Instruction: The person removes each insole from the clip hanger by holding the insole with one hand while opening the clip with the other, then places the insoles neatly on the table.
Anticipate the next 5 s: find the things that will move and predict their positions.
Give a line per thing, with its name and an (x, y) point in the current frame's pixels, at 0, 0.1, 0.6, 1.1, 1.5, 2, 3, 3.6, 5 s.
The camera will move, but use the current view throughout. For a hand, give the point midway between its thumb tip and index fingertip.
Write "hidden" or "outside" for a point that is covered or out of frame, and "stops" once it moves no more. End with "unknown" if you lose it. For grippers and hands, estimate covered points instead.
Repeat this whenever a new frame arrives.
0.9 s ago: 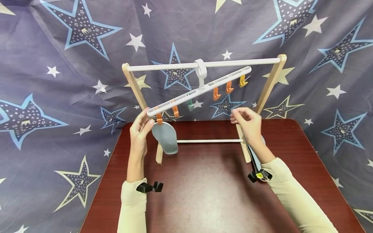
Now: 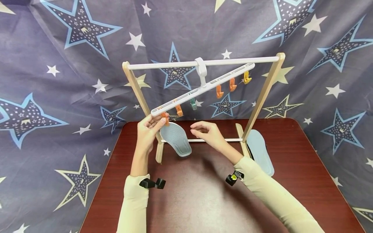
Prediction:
right hand: (187, 129) (185, 130) (182, 132) (182, 134) stops

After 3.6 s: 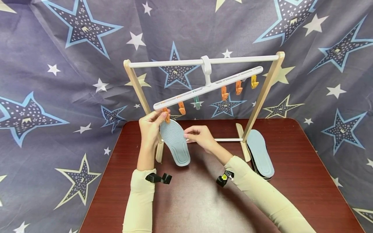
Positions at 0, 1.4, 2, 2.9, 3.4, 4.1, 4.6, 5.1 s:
light blue insole: (175, 142) (175, 141) (175, 141) (177, 142) (178, 142) (182, 142) (190, 139) (201, 133)
right hand: (179, 134) (180, 134) (180, 134) (181, 134) (182, 134) (186, 134) (194, 132) (207, 128)

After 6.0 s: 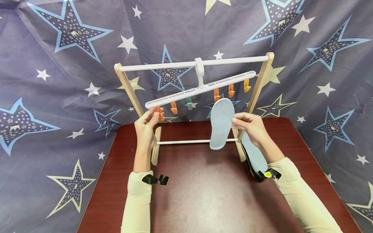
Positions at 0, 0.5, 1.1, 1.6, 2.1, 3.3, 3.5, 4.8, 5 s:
light blue insole: (221, 123) (234, 120) (247, 118) (252, 121) (253, 125) (257, 139) (256, 141) (258, 146) (258, 146)
right hand: (228, 119) (240, 116) (252, 114) (255, 115) (257, 120) (258, 131) (258, 132) (258, 135) (258, 135)

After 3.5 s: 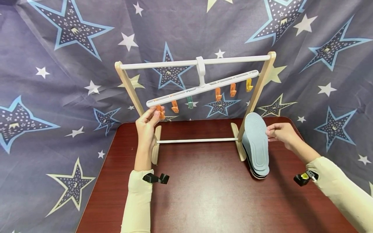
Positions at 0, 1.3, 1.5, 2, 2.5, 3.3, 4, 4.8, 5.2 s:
light blue insole: (257, 140) (258, 145) (258, 146) (258, 147) (258, 146) (258, 148) (257, 149) stops
right hand: (259, 131) (259, 134) (259, 135) (259, 135) (259, 136) (259, 138) (257, 140) stops

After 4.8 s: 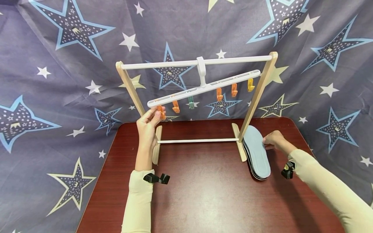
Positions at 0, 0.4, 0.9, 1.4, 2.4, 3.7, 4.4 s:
left hand: (156, 109) (156, 108) (156, 109) (156, 109) (155, 108) (150, 102) (135, 102)
right hand: (257, 142) (256, 142) (255, 143) (255, 144) (255, 144) (256, 144) (261, 116)

